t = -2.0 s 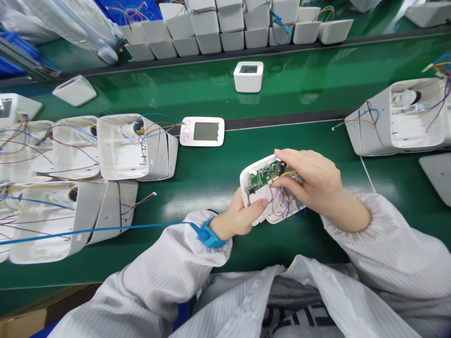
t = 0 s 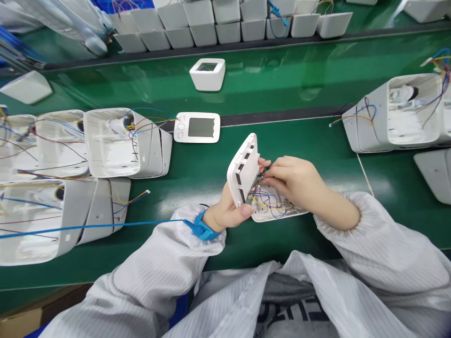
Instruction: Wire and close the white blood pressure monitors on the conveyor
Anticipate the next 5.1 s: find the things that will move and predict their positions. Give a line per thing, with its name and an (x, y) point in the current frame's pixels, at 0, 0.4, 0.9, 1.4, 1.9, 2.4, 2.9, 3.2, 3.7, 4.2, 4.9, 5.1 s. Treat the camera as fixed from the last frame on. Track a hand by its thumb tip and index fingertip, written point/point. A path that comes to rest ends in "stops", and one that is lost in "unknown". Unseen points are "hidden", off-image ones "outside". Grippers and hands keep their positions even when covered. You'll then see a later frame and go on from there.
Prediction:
white display panel with circuit board: (243, 170) (246, 169) (251, 167) (253, 167) (250, 167) (252, 168) (258, 174) (272, 182) (286, 196) (283, 198) (275, 183) (271, 187)
white base housing with wires: (278, 202) (278, 202) (278, 202) (278, 202) (278, 202) (278, 202) (278, 202) (278, 202) (289, 204) (284, 205) (273, 179) (265, 173)
left hand: (252, 210)/(266, 167) (251, 208)/(265, 167) (256, 201)/(266, 165) (256, 201)/(269, 168) (253, 202)/(262, 167) (255, 204)/(264, 167) (268, 215)/(269, 164) (282, 218)/(268, 160) (285, 227)/(284, 178) (287, 226)/(283, 175) (280, 206)/(275, 165) (268, 186)/(262, 157)
right hand: (262, 179)/(265, 182) (264, 178)/(264, 182) (268, 174)/(268, 182) (265, 174)/(271, 180) (267, 203)/(271, 178) (265, 205)/(268, 209) (269, 187)/(267, 195) (276, 180)/(275, 188) (289, 150)/(283, 151) (267, 164)/(264, 169) (271, 157)/(269, 149) (275, 158)/(269, 149)

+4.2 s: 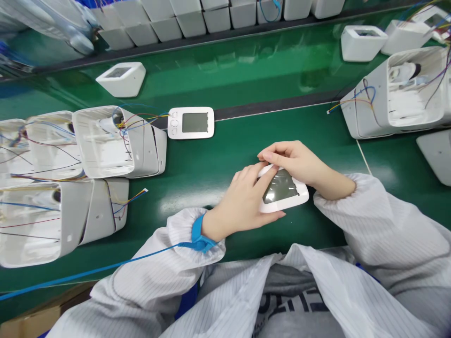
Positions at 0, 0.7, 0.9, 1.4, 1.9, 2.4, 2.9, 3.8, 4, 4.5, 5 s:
white display panel with circuit board: (280, 189) (266, 177) (256, 183) (253, 188) (256, 193) (254, 193) (249, 184) (237, 163) (231, 186) (233, 182) (260, 116)
white base housing with wires: (281, 195) (269, 169) (261, 164) (260, 166) (263, 169) (261, 169) (251, 159) (235, 142) (234, 170) (232, 168) (262, 121)
left hand: (286, 217)/(280, 166) (278, 197)/(270, 156) (264, 177)/(257, 149) (263, 178)/(261, 171) (267, 181)/(265, 173) (269, 184)/(265, 167) (251, 168)/(253, 154) (245, 160)/(230, 130) (267, 187)/(243, 142) (265, 177)/(242, 152) (257, 168)/(259, 149)
right hand: (262, 155)/(260, 161) (266, 147)/(265, 140) (270, 148)/(265, 140) (271, 152)/(269, 149) (270, 153)/(273, 155) (275, 152)/(274, 151) (273, 152)/(267, 142) (264, 162)/(269, 142) (261, 175)/(253, 155) (257, 172)/(251, 153) (284, 102)/(285, 120)

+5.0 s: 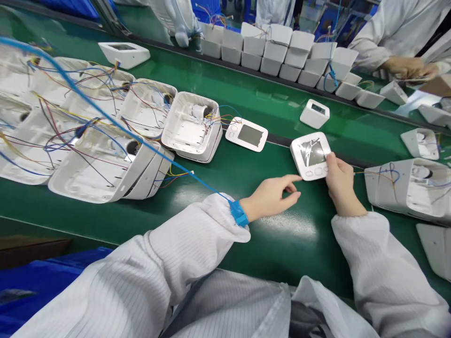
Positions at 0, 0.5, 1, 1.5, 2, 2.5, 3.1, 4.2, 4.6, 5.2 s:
white display panel with circuit board: (311, 155) (277, 102) stops
white base housing with wires: (311, 160) (277, 107) stops
white display panel with circuit board: (247, 134) (244, 131) (292, 151) (298, 179) (298, 183) (298, 182) (290, 179) (296, 184) (295, 184) (304, 192)
white base housing with wires: (437, 250) (437, 250) (437, 250) (437, 250) outside outside (322, 223) (325, 208) stops
left hand: (299, 194)/(304, 180) (298, 204)/(289, 210) (294, 176)/(287, 171) (291, 162)/(303, 170) (303, 183)/(304, 177) (302, 180)/(306, 175) (289, 178)/(301, 170) (301, 197)/(308, 179) (300, 195)/(307, 184) (307, 206)/(311, 189)
right hand: (330, 152)/(321, 164) (244, 145)/(250, 129) (317, 152)/(296, 162) (358, 211)/(352, 206) outside outside (338, 254)/(334, 250) (317, 182)/(311, 187) (313, 184)/(308, 188) (309, 195)/(311, 201)

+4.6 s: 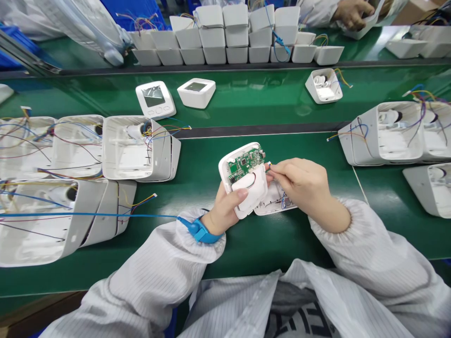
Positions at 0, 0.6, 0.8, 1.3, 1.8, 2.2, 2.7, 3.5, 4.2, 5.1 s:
white display panel with circuit board: (243, 179) (256, 184) (254, 184) (254, 184) (257, 184) (258, 186) (272, 168) (257, 176) (255, 176) (261, 178)
left hand: (249, 190)/(264, 172) (262, 198)/(270, 177) (261, 197)/(267, 178) (259, 196)/(267, 179) (263, 196)/(270, 182) (262, 197)/(272, 182) (232, 181)/(255, 170) (268, 213)/(262, 159) (262, 211)/(261, 159) (264, 208)/(267, 161)
right hand: (274, 169)/(272, 175) (268, 184)/(272, 189) (266, 182)/(271, 188) (267, 181)/(271, 188) (268, 174)/(274, 165) (266, 178)/(264, 159) (277, 176)/(279, 168) (279, 187)/(279, 190) (266, 180)/(267, 184) (262, 183)/(271, 187)

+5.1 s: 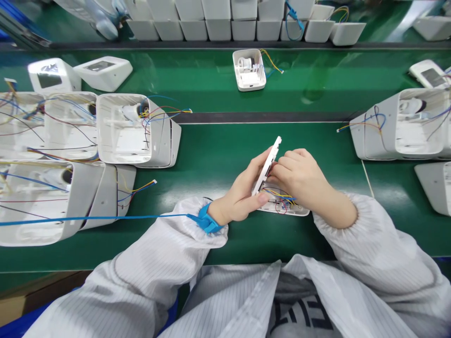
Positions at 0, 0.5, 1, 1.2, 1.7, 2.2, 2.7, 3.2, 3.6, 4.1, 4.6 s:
white display panel with circuit board: (266, 167) (264, 167) (263, 167) (264, 167) (265, 168) (261, 170) (264, 171) (275, 174) (282, 191) (286, 190) (275, 188)
white base housing with wires: (283, 197) (283, 197) (283, 197) (283, 197) (283, 197) (283, 197) (283, 197) (283, 197) (287, 199) (288, 195) (273, 169)
white base housing with wires: (249, 69) (249, 69) (249, 69) (223, 69) (247, 97) (261, 120) stops
left hand: (268, 199)/(273, 149) (276, 200)/(269, 146) (273, 200)/(265, 143) (273, 200)/(266, 145) (273, 201)/(269, 146) (269, 195)/(263, 150) (273, 199)/(271, 153) (282, 208)/(277, 155) (277, 217)/(293, 177) (281, 207)/(287, 168) (268, 180)/(269, 162)
right hand: (266, 173)/(275, 178) (272, 119)/(268, 117) (248, 100)/(243, 81) (245, 96)/(245, 86) (261, 124)/(266, 126) (281, 196)/(276, 179) (282, 185)/(274, 189) (281, 179)/(278, 183) (290, 175)/(281, 174) (283, 156)/(279, 149) (288, 172)/(280, 153)

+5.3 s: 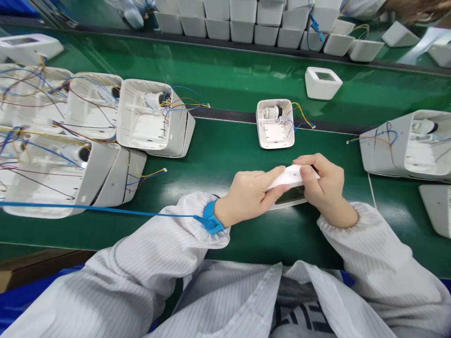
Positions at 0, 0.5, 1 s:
white display panel with circuit board: (288, 192) (282, 182) (278, 155)
white base housing with wires: (290, 176) (284, 164) (280, 159)
left hand: (286, 188)/(284, 168) (274, 167)/(277, 160) (258, 148)/(262, 141)
right hand: (300, 167)/(293, 166) (293, 164)/(289, 152) (289, 171)/(284, 153)

